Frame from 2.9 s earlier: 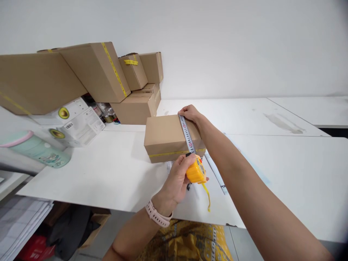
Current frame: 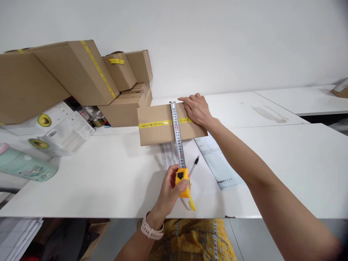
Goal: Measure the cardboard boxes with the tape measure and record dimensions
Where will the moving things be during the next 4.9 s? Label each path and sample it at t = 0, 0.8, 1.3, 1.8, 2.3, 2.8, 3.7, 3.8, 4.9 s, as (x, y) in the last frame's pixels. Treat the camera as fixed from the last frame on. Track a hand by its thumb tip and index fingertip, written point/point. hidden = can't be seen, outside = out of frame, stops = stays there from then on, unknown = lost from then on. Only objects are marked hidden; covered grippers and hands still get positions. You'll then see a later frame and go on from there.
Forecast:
cardboard box with yellow tape: (172, 124) (174, 137) stops
yellow tape measure: (183, 181) (187, 229) (161, 204) (155, 134) stops
black and clear pen: (194, 166) (194, 166) (194, 166) (195, 170) (202, 191) (200, 176) (179, 167) stops
left hand: (187, 180)/(183, 170) (194, 253)/(186, 203) (169, 220)/(143, 177) (159, 136)/(160, 128) (176, 193)/(179, 179) (180, 189)/(185, 171) (173, 178)/(180, 174) stops
right hand: (184, 103)/(178, 101) (217, 143)/(208, 140) (192, 176)/(186, 172) (197, 173)/(197, 171) (215, 196)/(207, 198) (227, 174)/(211, 184) (185, 175)/(189, 175) (184, 175)/(188, 175) (184, 176)/(191, 181)

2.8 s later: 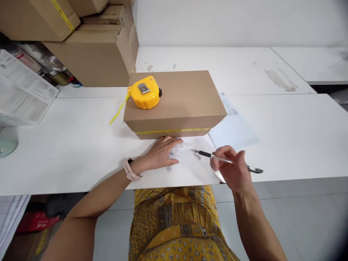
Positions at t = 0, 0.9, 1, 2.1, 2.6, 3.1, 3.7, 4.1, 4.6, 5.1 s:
black and clear pen: (227, 161) (210, 149) (207, 151) (207, 149) (209, 149) (209, 149) (210, 148) (211, 148) (211, 145) (211, 145)
left hand: (177, 161)/(182, 143) (169, 150)/(178, 146) stops
right hand: (242, 150)/(217, 158) (183, 147)/(187, 147) (182, 147)/(186, 147) (182, 148)/(190, 153) (184, 147)/(190, 152) (184, 148)/(191, 152) (185, 147)/(191, 152) (185, 146)/(190, 149) stops

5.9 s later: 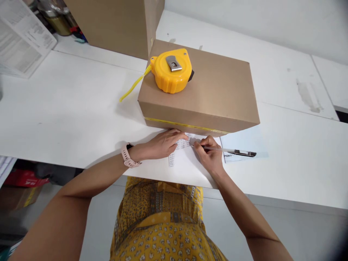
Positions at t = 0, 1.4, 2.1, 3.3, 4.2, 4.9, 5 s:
yellow tape measure: (173, 70) (173, 70) (173, 70) (192, 143) (122, 50) (122, 51) (121, 48)
black and clear pen: (225, 150) (231, 151) (213, 152) stops
left hand: (176, 143)/(187, 141) (176, 143)/(187, 141) (179, 141)/(190, 141) (207, 146)/(195, 109) (123, 17)/(131, 44) (122, 17)/(131, 44) (122, 21)/(131, 44)
right hand: (195, 142)/(202, 149) (200, 142)/(206, 149) (227, 148)/(228, 132) (240, 169)/(214, 170) (254, 74)/(236, 87) (248, 77)/(234, 88) (247, 78)/(238, 93)

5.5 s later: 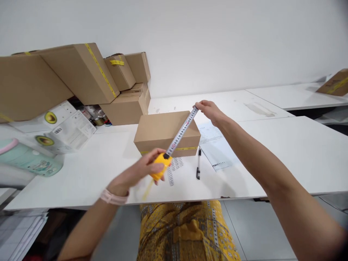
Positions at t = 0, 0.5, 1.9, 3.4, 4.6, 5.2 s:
cardboard box with yellow tape: (167, 134) (167, 134) (167, 134) (171, 118) (171, 119) (167, 134)
yellow tape measure: (160, 166) (181, 192) (154, 181) (186, 179) (188, 181) (196, 221)
left hand: (167, 167)/(170, 156) (175, 183)/(186, 174) (155, 179)/(156, 163) (190, 177)/(186, 167) (196, 185)/(186, 169) (202, 244)/(194, 202)
right hand: (193, 105)/(195, 111) (170, 110)/(171, 113) (192, 91)/(187, 99) (188, 99)/(179, 96) (185, 103)/(174, 99) (192, 139)/(182, 136)

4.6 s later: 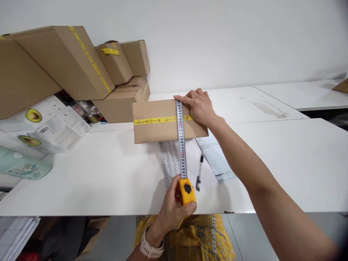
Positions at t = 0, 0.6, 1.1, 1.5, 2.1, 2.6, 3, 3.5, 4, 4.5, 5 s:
cardboard box with yellow tape: (170, 120) (165, 138) (172, 138) stops
yellow tape measure: (187, 194) (194, 241) (197, 244) (165, 217) (155, 140) stops
black and clear pen: (200, 171) (200, 171) (200, 171) (200, 171) (201, 164) (240, 211) (207, 214) (197, 196) (204, 188) stops
white sheet with handwritten numbers: (183, 165) (183, 165) (183, 165) (183, 165) (183, 165) (186, 184) (187, 194) (187, 190) stops
left hand: (196, 202)/(185, 178) outside/(193, 217) outside/(193, 211) (178, 227)/(152, 196) (156, 149)/(145, 131) (182, 217)/(178, 183) (180, 212)/(181, 197) (183, 214)/(181, 201) (180, 213)/(183, 206) (182, 214)/(185, 208) (182, 215)/(184, 208)
right hand: (186, 101)/(174, 97) (193, 146)/(182, 141) (224, 159)/(213, 153) (199, 177)/(192, 176) (205, 170)/(202, 164) (248, 215)/(235, 205) (213, 229)/(205, 219) (181, 192)/(185, 194) (176, 188)/(178, 188) stops

